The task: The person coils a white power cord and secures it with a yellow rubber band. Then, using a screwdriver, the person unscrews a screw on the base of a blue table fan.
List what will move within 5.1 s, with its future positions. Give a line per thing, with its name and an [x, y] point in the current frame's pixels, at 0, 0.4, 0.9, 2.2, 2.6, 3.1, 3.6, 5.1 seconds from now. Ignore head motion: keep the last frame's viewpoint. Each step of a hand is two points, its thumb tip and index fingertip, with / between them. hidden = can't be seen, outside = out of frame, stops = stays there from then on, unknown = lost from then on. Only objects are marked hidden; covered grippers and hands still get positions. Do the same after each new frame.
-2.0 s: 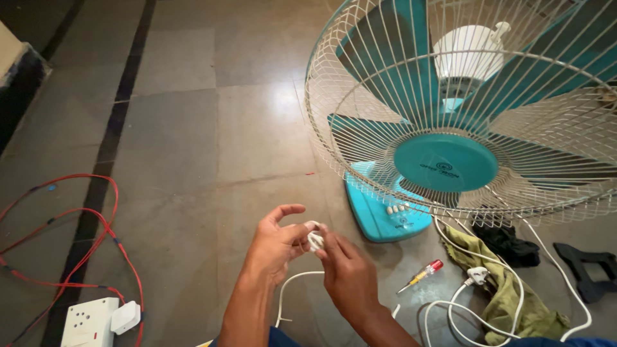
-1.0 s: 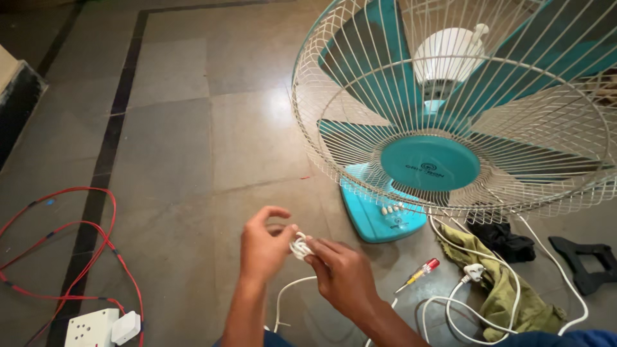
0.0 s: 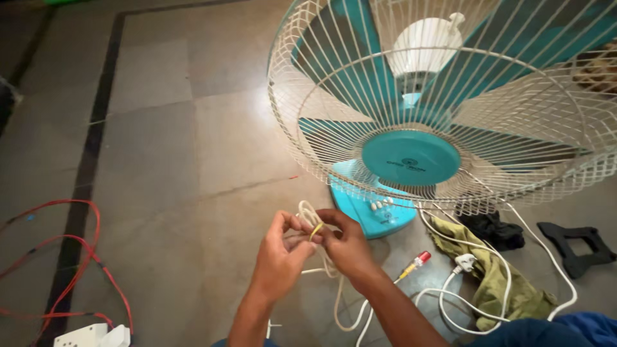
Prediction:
white power cord bundle with yellow rubber band: [314, 228] [319, 225] [315, 226] [291, 249] [294, 247] [304, 251] [312, 248] [334, 233]
left hand: [311, 241]/[299, 228] [346, 270]/[317, 214] [332, 260]/[314, 222] [271, 205]/[283, 203] [263, 203]/[278, 218] [284, 211]/[294, 206] [292, 204]/[322, 214] [327, 251]/[323, 225]
right hand: [319, 229]/[316, 215] [329, 240]/[324, 213] [323, 241]/[322, 225] [300, 291]/[294, 241] [299, 276]/[299, 244] [316, 257]/[317, 239] [312, 233]/[317, 237] [350, 208]/[326, 232]

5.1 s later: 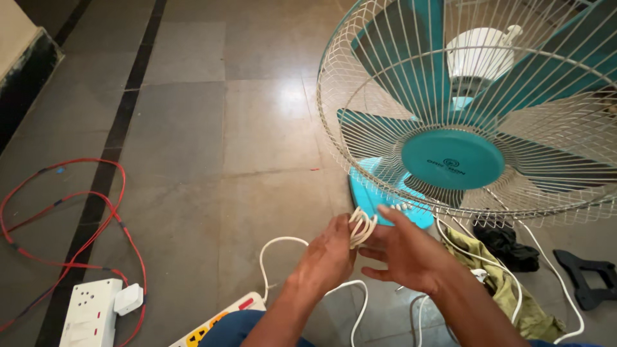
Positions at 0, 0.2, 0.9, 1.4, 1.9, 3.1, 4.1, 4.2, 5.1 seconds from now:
white power cord bundle with yellow rubber band: [360, 229] [366, 219] [362, 228] [359, 217] [365, 211] [353, 230] [346, 234] stops
left hand: [351, 246]/[350, 220] [350, 230]/[348, 211] [356, 240]/[352, 220] [357, 234]/[345, 212] [348, 242]/[354, 198] [347, 234]/[348, 220] [335, 227]/[334, 220] [336, 229]/[331, 221] [339, 246]/[336, 223]
right hand: [382, 206]/[353, 227] [398, 217]/[360, 217] [379, 216]/[368, 223] [355, 219]/[351, 221] [361, 208]/[359, 210] [346, 219]/[349, 224] [336, 234]/[334, 237] [337, 235]/[335, 239] [367, 227]/[367, 245]

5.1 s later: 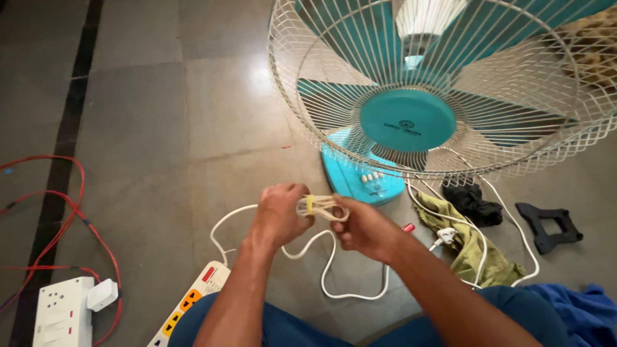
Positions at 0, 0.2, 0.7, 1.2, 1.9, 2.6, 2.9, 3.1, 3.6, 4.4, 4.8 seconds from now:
white power cord bundle with yellow rubber band: [316, 206] [322, 206] [331, 216] [338, 215] [338, 211] [337, 220] [323, 216] [328, 209] [314, 203] [169, 168] [143, 166]
left hand: [312, 217]/[307, 196] [313, 219]/[310, 196] [300, 218]/[310, 204] [301, 208]/[305, 203] [320, 217]/[322, 205] [328, 211]/[334, 217] [317, 236]/[310, 228] [322, 225]/[315, 218] [314, 214]/[309, 198] [199, 157]/[184, 156] [172, 152]/[158, 154]
right hand: [338, 196]/[339, 214] [350, 190]/[341, 210] [352, 195]/[349, 208] [348, 196]/[346, 202] [349, 196]/[347, 196] [342, 204]/[340, 197] [331, 207]/[328, 202] [320, 212]/[318, 204] [331, 219]/[335, 200] [462, 231]/[471, 217] outside

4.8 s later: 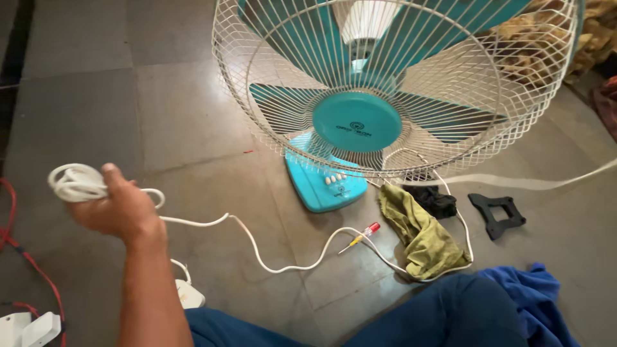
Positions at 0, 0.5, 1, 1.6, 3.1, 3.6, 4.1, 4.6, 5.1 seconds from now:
white power cord bundle with yellow rubber band: [79, 184] [57, 188] [224, 183] [224, 183] [224, 183] [224, 183] [224, 183] [214, 166] [196, 168]
white power strip with colorful sockets: [189, 296] [189, 296] [189, 296] [189, 296] [150, 319] [138, 235] [163, 190] stops
olive green cloth: [421, 237] [421, 237] [421, 237] [421, 237] [421, 237] [421, 237] [421, 237] [362, 209] [390, 225]
left hand: [107, 168]/[90, 171] [93, 174]/[63, 182] [304, 215]/[299, 203] [315, 208]/[323, 202] [151, 331]/[126, 315] [164, 223]/[120, 227] [226, 212]/[210, 182] [237, 177]/[234, 174] [232, 189]/[219, 169]
right hand: [558, 198]/[568, 191] [560, 213]/[567, 203] [502, 235]/[504, 222] [367, 260]/[377, 243] [276, 206]/[297, 198] [241, 225]/[248, 197] [300, 224]/[301, 220] [370, 250]/[384, 215] [419, 235]/[410, 221]

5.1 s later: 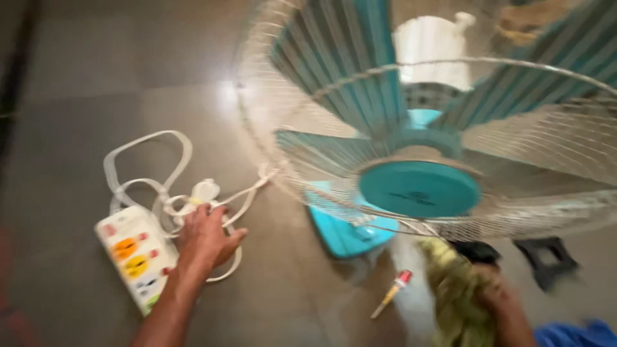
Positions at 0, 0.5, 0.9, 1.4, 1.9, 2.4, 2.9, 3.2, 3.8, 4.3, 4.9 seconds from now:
white power cord bundle with yellow rubber band: [198, 200] [181, 214] stops
white power strip with colorful sockets: [141, 262] [110, 285] [123, 274] [125, 259] [111, 287] [132, 291] stops
olive green cloth: [460, 294] [57, 231] [137, 291] [129, 274] [113, 306] outside stops
blue table fan: [419, 166] [419, 166] [419, 166] [419, 166] [419, 166] [419, 166] [456, 168] [439, 181] [350, 205] [335, 209] [331, 234]
left hand: [244, 233]/[226, 206] [88, 247]/[71, 226] [162, 315]/[150, 288] [162, 288]/[163, 265] [154, 299]/[149, 284] [281, 272]/[242, 211] [305, 166]/[275, 108] [285, 209]/[235, 152] [361, 199]/[275, 173] [387, 197]/[329, 165] [296, 194]/[251, 177]
right hand: [480, 287]/[466, 266] [144, 334]/[146, 268] [181, 340]/[182, 291] [185, 335]/[162, 293] [189, 335]/[178, 298] [540, 275]/[556, 256] [580, 212]/[614, 167] [584, 211]/[583, 156] [435, 196]/[398, 198] [382, 192]/[349, 196] [405, 260]/[407, 244]

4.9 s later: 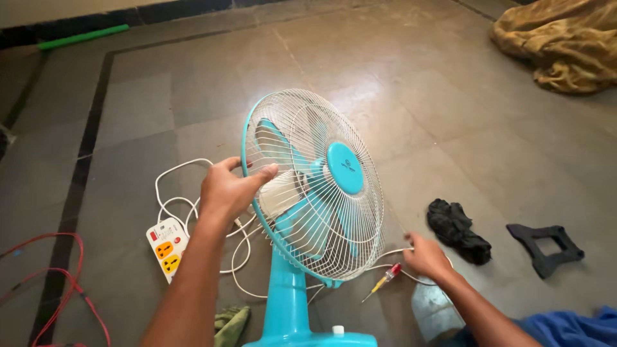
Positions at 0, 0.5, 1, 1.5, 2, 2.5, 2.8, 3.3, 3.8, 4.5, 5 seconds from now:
blue table fan: [307, 204] [307, 209] [304, 207] [302, 206] [301, 209] [308, 229] [300, 222] [325, 207] [302, 224] [250, 245] [254, 267]
red and yellow screwdriver: [384, 280] [384, 280] [363, 300] [433, 245] [439, 222] [446, 273] [442, 297] [440, 304] [448, 290] [436, 272] [459, 294]
left hand: [275, 171]/[250, 166] [279, 178]/[250, 180] [274, 183]/[240, 182] [271, 182]/[237, 185] [273, 176]/[248, 192] [307, 209]/[277, 224] [291, 222]/[267, 228] [275, 228]/[255, 212] [297, 248]/[290, 220] [247, 283]/[207, 237] [257, 281]/[220, 245]
right hand: [402, 250]/[405, 237] [395, 306]/[380, 283] [396, 344]/[369, 315] [431, 257]/[434, 257] [454, 233]/[451, 221] [451, 289]/[462, 269] [441, 307]/[454, 294] [429, 301]/[445, 301] [447, 284]/[457, 285] [449, 265]/[450, 262] [454, 296]/[466, 283]

